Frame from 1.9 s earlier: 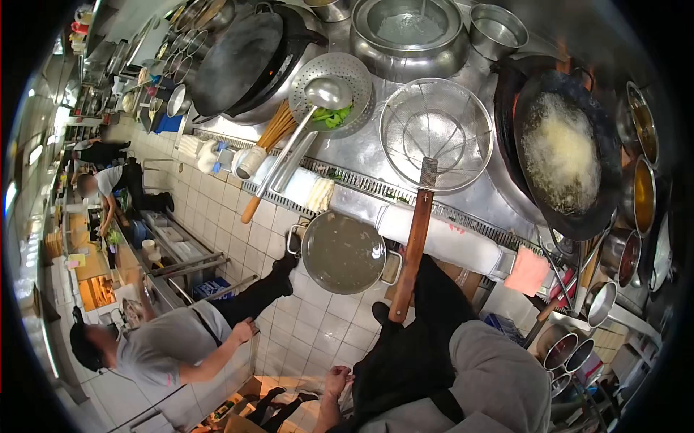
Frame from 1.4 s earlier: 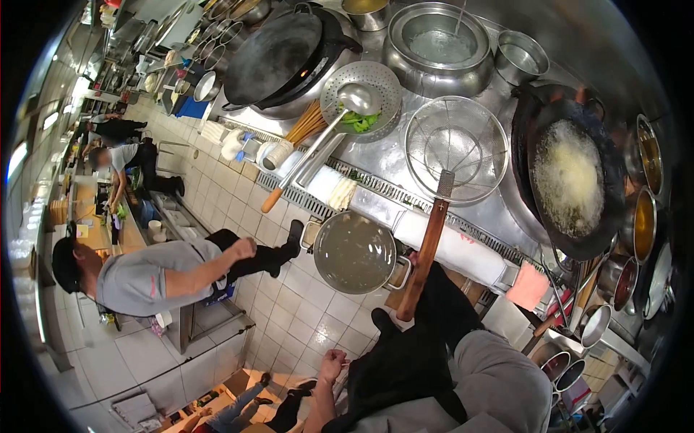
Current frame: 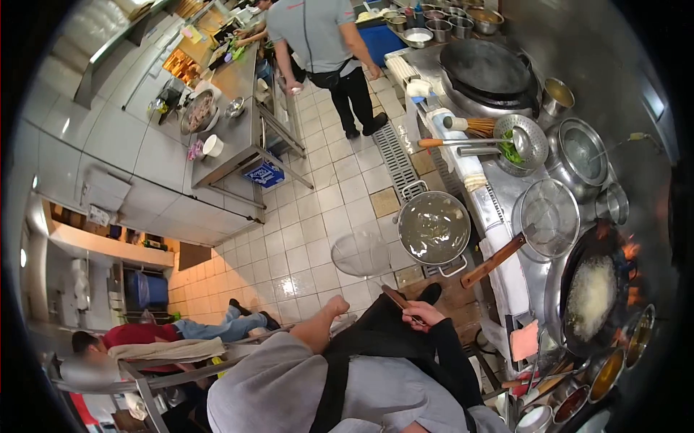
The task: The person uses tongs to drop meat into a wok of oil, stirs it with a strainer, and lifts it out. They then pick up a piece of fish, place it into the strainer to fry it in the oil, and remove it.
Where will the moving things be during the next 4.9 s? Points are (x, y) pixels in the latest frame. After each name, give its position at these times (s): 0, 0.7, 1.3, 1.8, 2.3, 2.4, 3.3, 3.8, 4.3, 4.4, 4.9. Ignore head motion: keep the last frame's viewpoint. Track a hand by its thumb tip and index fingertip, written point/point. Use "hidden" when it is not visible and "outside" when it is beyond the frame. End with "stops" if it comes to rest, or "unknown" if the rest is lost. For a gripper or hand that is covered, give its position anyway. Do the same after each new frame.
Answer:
fine mesh strainer with wooden handle: (361, 254) (590, 211) (617, 368) (614, 344) (608, 328) (606, 329) (627, 208) (609, 261) (608, 259) (611, 265) (614, 274)
large wire skimmer with wooden handle: (550, 218) (550, 218) (550, 218) (550, 218) (550, 218) (550, 218) (550, 218) (550, 218) (572, 186) (583, 166) (594, 165)
pieces of meat: (591, 296) (591, 296) (591, 296) (591, 296) (595, 295) (597, 295) (609, 311) stops
left hand: (346, 306)/(343, 312) (377, 304)/(375, 302) (504, 335)/(504, 334) (478, 336)/(470, 333) (429, 287)/(424, 287) (422, 286)/(418, 286) (418, 278)/(418, 278) (443, 262)/(439, 265) (516, 254)/(519, 244) (523, 227)/(533, 208) (538, 229)/(547, 206)
right hand: (407, 312)/(402, 308) (521, 344)/(532, 331) (533, 430)/(542, 425) (541, 413)/(552, 406) (552, 404)/(558, 396) (554, 397)/(554, 391) (586, 285)/(598, 280) (542, 349)/(553, 342) (541, 350)/(554, 343) (544, 352)/(555, 345) (541, 356)/(552, 352)

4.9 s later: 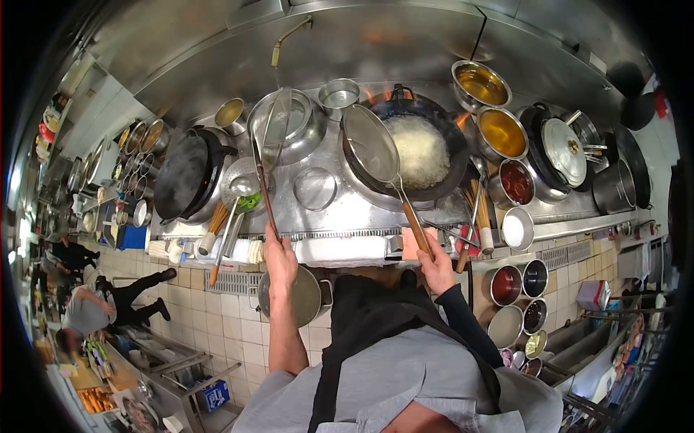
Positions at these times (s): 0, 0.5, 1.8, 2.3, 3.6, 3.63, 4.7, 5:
fine mesh strainer with wooden handle: (371, 144) (396, 136) (460, 135) (463, 135) (432, 153) (436, 152) (395, 134) (387, 134)
large wire skimmer with wooden handle: (272, 131) (242, 81) (312, 184) stops
left hand: (285, 239)/(270, 221) (273, 174)/(260, 161) (327, 340)/(323, 339) (316, 315)/(319, 317) (326, 325)/(327, 328) stops
right hand: (421, 253)/(425, 236) (433, 253)/(439, 235) (463, 236)/(469, 222) (467, 232)/(475, 220) (461, 232)/(461, 221) (460, 232)/(461, 220) (426, 226)/(432, 205) (409, 220)/(414, 201)

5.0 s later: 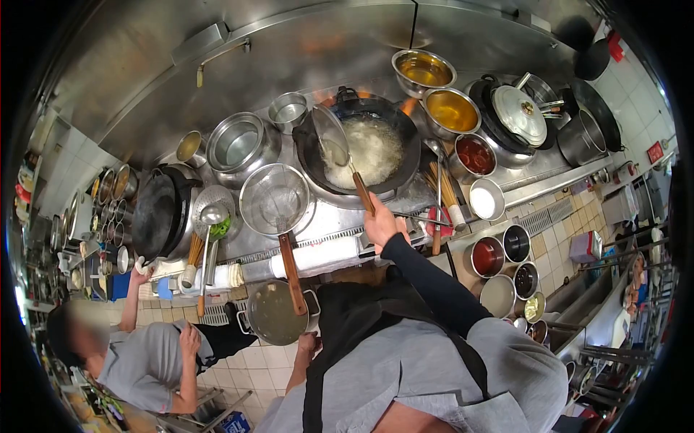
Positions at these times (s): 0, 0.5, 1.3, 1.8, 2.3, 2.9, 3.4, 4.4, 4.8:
fine mesh strainer with wooden handle: (331, 135) (333, 126) (401, 118) (331, 111) (339, 118) (409, 118) (410, 117) (383, 112) (353, 127)
left hand: (315, 332)/(318, 335) (322, 344)/(322, 342) (320, 339)/(321, 340) (319, 336)/(320, 340) (329, 352)/(329, 347) (275, 286)/(274, 285) (324, 271)/(316, 257) stops
right hand: (369, 213)/(370, 194) (380, 217)/(385, 196) (432, 192)/(439, 176) (384, 198)/(384, 180) (385, 206)/(387, 188) (428, 214)/(435, 199) (431, 214)/(438, 198) (432, 179)/(434, 161) (417, 166)/(411, 148)

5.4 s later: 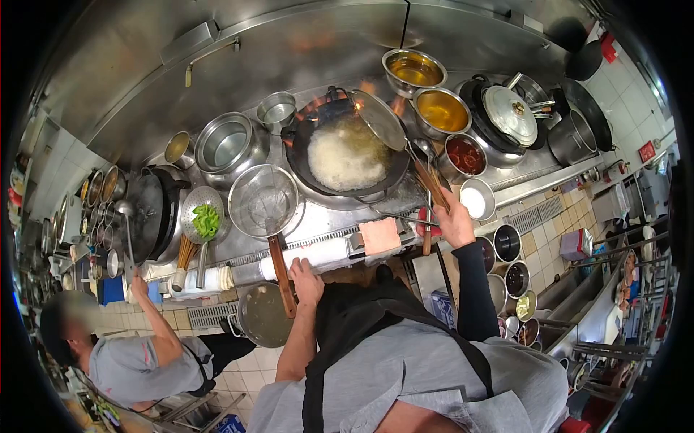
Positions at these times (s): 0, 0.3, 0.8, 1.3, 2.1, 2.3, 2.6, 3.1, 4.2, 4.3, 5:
fine mesh strainer with wooden handle: (378, 119) (344, 147) (350, 145) (395, 126) (366, 137) (363, 127) (345, 131) (337, 148) (287, 154) (269, 161) (188, 203)
pieces of meat: (347, 156) (344, 157) (349, 155) (349, 152) (353, 134) (358, 127) (337, 135) (332, 151) (291, 156) (275, 164) (204, 199)
left hand: (314, 277)/(306, 261) (314, 277)/(306, 260) (314, 278)/(306, 262) (317, 275)/(308, 263) (322, 344)/(321, 344) (331, 352)/(330, 353) (331, 348)/(329, 348) (313, 339)/(313, 339) (297, 348)/(300, 347) (293, 345)/(295, 344) (309, 365)/(313, 369)
right hand: (439, 207)/(443, 190) (428, 225)/(427, 205) (422, 218)/(422, 200) (436, 197)/(439, 185) (423, 187)/(422, 189) (422, 177)/(419, 178) (409, 179)/(401, 178) (406, 201)/(398, 198) (356, 222)/(350, 218) (343, 224)/(339, 220) (248, 233)/(245, 228)

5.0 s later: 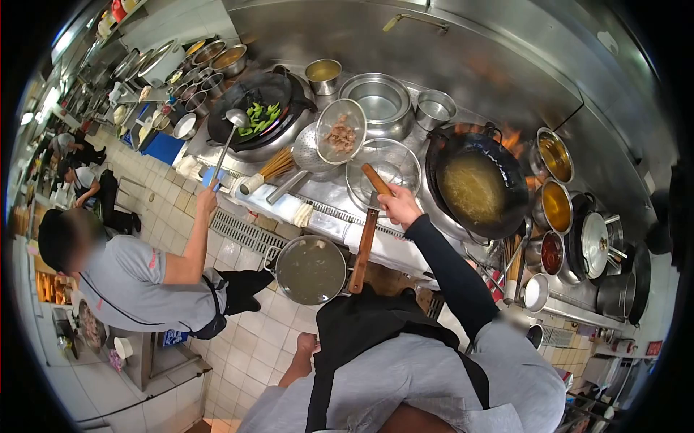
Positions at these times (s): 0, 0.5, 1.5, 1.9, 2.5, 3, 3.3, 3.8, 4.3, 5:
fine mesh strainer with wooden handle: (340, 131) (318, 120) (446, 155) (490, 170) (533, 212) (512, 182) (518, 157) (451, 128) (507, 179) (513, 197)
pieces of meat: (340, 135) (319, 149) stops
left hand: (316, 336)/(316, 341) (319, 293)/(319, 294) (354, 263)/(353, 261) (356, 258)/(357, 259) (364, 262)/(366, 266) (367, 262)/(368, 265) (367, 259)/(367, 261) (364, 261)/(365, 266) stops
right hand: (381, 199)/(378, 192) (387, 184)/(387, 167) (475, 268)/(480, 244) (473, 268)/(480, 246) (496, 278)/(497, 273) (488, 234)/(488, 237) (481, 233)/(483, 223) (449, 202)/(456, 184) (523, 261)/(529, 240) (496, 252)/(496, 254)

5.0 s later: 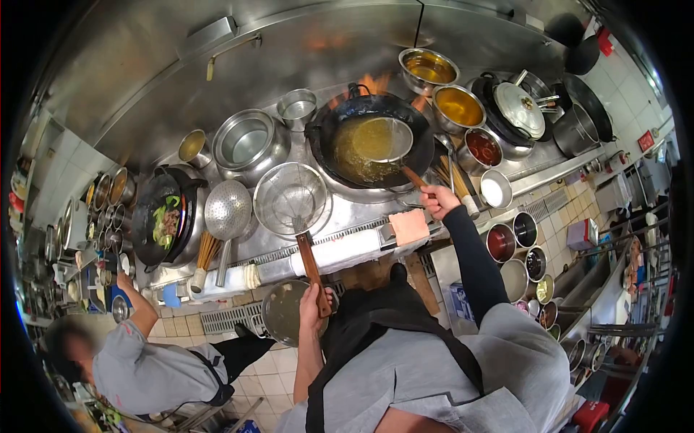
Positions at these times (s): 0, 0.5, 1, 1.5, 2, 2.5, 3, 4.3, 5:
fine mesh strainer with wooden handle: (383, 140) (359, 133) (271, 130) (354, 201) (411, 282) (411, 282) (411, 282) (311, 159) (396, 111)
small steel bowl: hidden hidden hidden hidden (522, 423) (517, 424) (511, 379) (276, 260) (304, 230)
piece of salmon: hidden hidden hidden hidden (522, 423) (516, 424) (510, 379) (276, 262) (305, 231)
left hand: (316, 285)/(323, 286) (317, 289)/(323, 289) (316, 289)/(321, 288) (367, 267)/(365, 258) (463, 307)/(464, 302) (487, 349)/(488, 345) (489, 351)/(484, 351) (267, 288)/(266, 293) (292, 263)/(288, 267)
right hand: (423, 189)/(424, 190) (409, 193)/(405, 186) (334, 191)/(332, 170) (371, 277)/(370, 271) (505, 365)/(505, 360) (497, 425)/(494, 426) (483, 387)/(484, 389) (364, 246)/(364, 247) (430, 180)/(428, 181)

